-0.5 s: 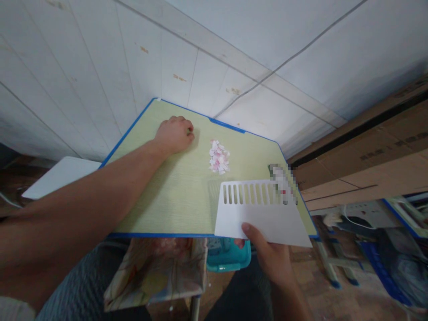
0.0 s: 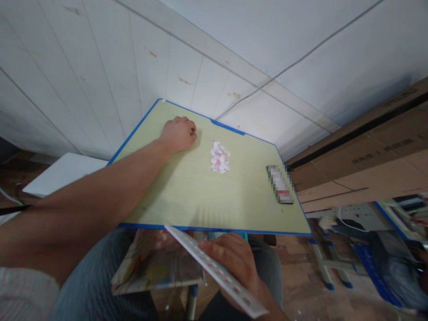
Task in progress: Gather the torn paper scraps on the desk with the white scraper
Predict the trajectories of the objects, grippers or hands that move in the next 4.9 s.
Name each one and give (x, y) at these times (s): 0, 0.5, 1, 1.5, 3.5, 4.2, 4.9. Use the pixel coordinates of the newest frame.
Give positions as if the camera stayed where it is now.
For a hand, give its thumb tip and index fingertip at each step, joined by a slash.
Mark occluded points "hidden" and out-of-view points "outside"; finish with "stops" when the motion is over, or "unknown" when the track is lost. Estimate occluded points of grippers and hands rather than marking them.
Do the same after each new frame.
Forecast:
white slotted plastic scraper: (234, 238) (198, 282) (262, 178) (256, 171) (225, 139) (284, 171) (236, 155)
pile of torn pink and white paper scraps: (220, 158) (220, 158) (220, 158) (220, 158) (215, 164) (212, 168) (202, 163)
left hand: (193, 134)/(194, 133) (192, 134)/(194, 133) (190, 134)/(190, 135) (190, 131)/(189, 132) (188, 131)/(191, 133) (190, 131)/(191, 132) (185, 123)/(188, 124)

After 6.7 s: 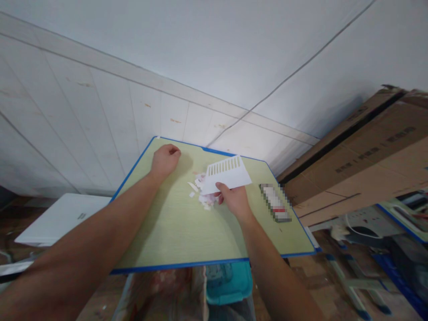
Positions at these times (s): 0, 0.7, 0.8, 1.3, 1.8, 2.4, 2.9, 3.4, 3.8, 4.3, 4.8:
white slotted plastic scraper: (226, 176) (228, 171) (222, 174) (225, 182) (242, 194) (244, 205) (259, 219) (257, 220) (256, 222) (255, 202) (242, 192)
pile of torn pink and white paper scraps: (204, 193) (208, 193) (205, 197) (199, 183) (210, 188) stops
small white paper scrap: hidden hidden hidden hidden hidden (214, 227) (228, 249) (230, 253) (232, 264) hidden hidden
left hand: (177, 152)/(180, 154) (177, 153)/(180, 154) (178, 153)/(180, 154) (178, 153)/(180, 154) (178, 153)/(180, 153) (178, 151)/(178, 150) (177, 159)/(176, 158) stops
right hand: (215, 182)/(217, 185) (214, 180)/(217, 184) (209, 183)/(212, 188) (215, 194)/(218, 203) (229, 203)/(231, 213) (232, 219)/(237, 237) (248, 231)/(251, 241) (247, 232)/(251, 239) (247, 237)/(252, 241) (238, 208)/(238, 216) (228, 200)/(229, 207)

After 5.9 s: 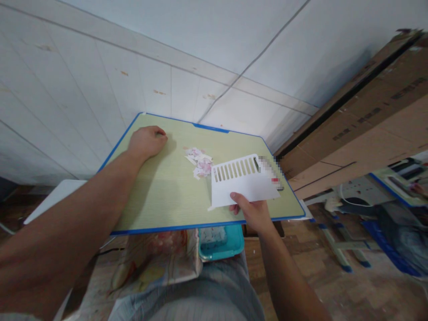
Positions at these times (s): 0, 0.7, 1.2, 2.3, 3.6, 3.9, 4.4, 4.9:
white slotted plastic scraper: (242, 181) (244, 186) (241, 185) (255, 175) (243, 164) (245, 166) (251, 170) (252, 173)
small white paper scrap: (210, 209) (217, 219) (217, 220) hidden hidden hidden hidden hidden
small white paper scrap: hidden hidden hidden hidden (213, 181) (214, 181) (220, 186) (220, 191)
right hand: (230, 193)/(235, 204) (236, 198)/(240, 203) (233, 198)/(237, 202) (241, 180)/(241, 187) (230, 170)/(231, 178) (233, 173)/(233, 180) (239, 178)/(238, 187) (239, 181)/(240, 190)

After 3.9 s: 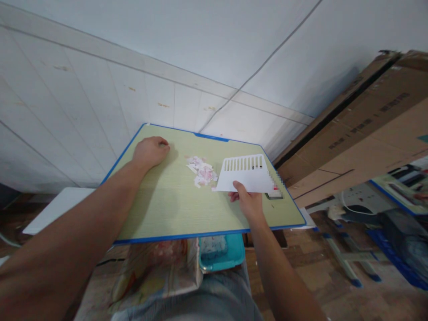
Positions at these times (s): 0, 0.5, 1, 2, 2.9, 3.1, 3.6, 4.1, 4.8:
white slotted plastic scraper: (245, 174) (251, 178) (252, 181) (254, 192) (251, 197) (249, 198) (257, 188) (245, 184) (243, 192)
small white paper scrap: (215, 189) (220, 194) (221, 198) (222, 217) (225, 231) (225, 234) hidden hidden hidden
right hand: (233, 181)/(233, 188) (239, 186)/(239, 195) (240, 189)/(240, 198) (243, 202)/(248, 217) (240, 207)/(246, 216) (240, 208)/(245, 216) (243, 193)/(243, 204) (232, 192)/(233, 200) (230, 204)/(235, 216)

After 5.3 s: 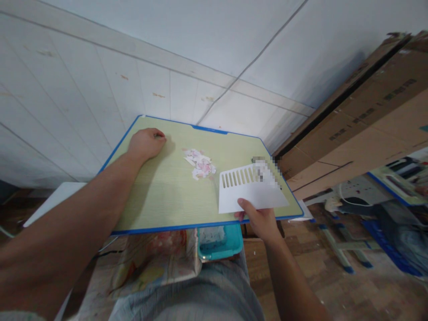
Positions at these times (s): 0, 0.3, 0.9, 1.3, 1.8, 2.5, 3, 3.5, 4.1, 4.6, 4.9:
white slotted plastic scraper: (250, 188) (238, 189) (220, 191) (223, 189) (224, 188) (219, 192) (220, 191) (220, 192) (220, 194) (232, 184) (230, 184)
right hand: (237, 198)/(240, 209) (222, 199)/(228, 210) (208, 203)/(211, 215) (208, 200)/(211, 215) (208, 196)/(210, 212) (203, 204)/(207, 224) (204, 203)/(211, 225) (205, 204)/(209, 220) (206, 205)/(210, 222) (218, 192)/(218, 205) (216, 193)/(216, 206)

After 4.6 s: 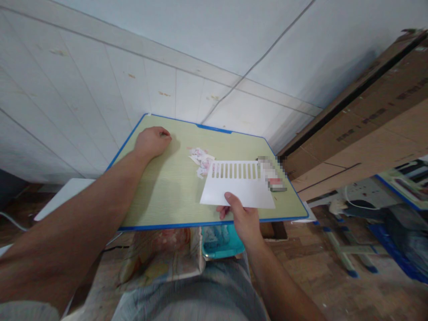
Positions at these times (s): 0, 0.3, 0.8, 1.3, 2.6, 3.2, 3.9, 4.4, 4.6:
white slotted plastic scraper: (237, 184) (234, 183) (231, 189) (230, 194) (225, 190) (253, 153) (240, 159) (240, 176) (240, 177)
left hand: (169, 139)/(170, 137) (169, 140)/(170, 138) (170, 138)/(169, 138) (171, 138)/(169, 139) (174, 140)/(172, 137) (169, 137)/(170, 138) (168, 135)/(168, 138) (175, 130)/(176, 126) (171, 133)/(169, 127)
right hand: (223, 190)/(223, 203) (221, 191)/(220, 205) (215, 200)/(218, 218) (214, 208)/(216, 222) (211, 202)/(216, 213) (239, 161)/(238, 169) (228, 168)/(230, 177) (226, 185)/(225, 198) (227, 187)/(225, 202)

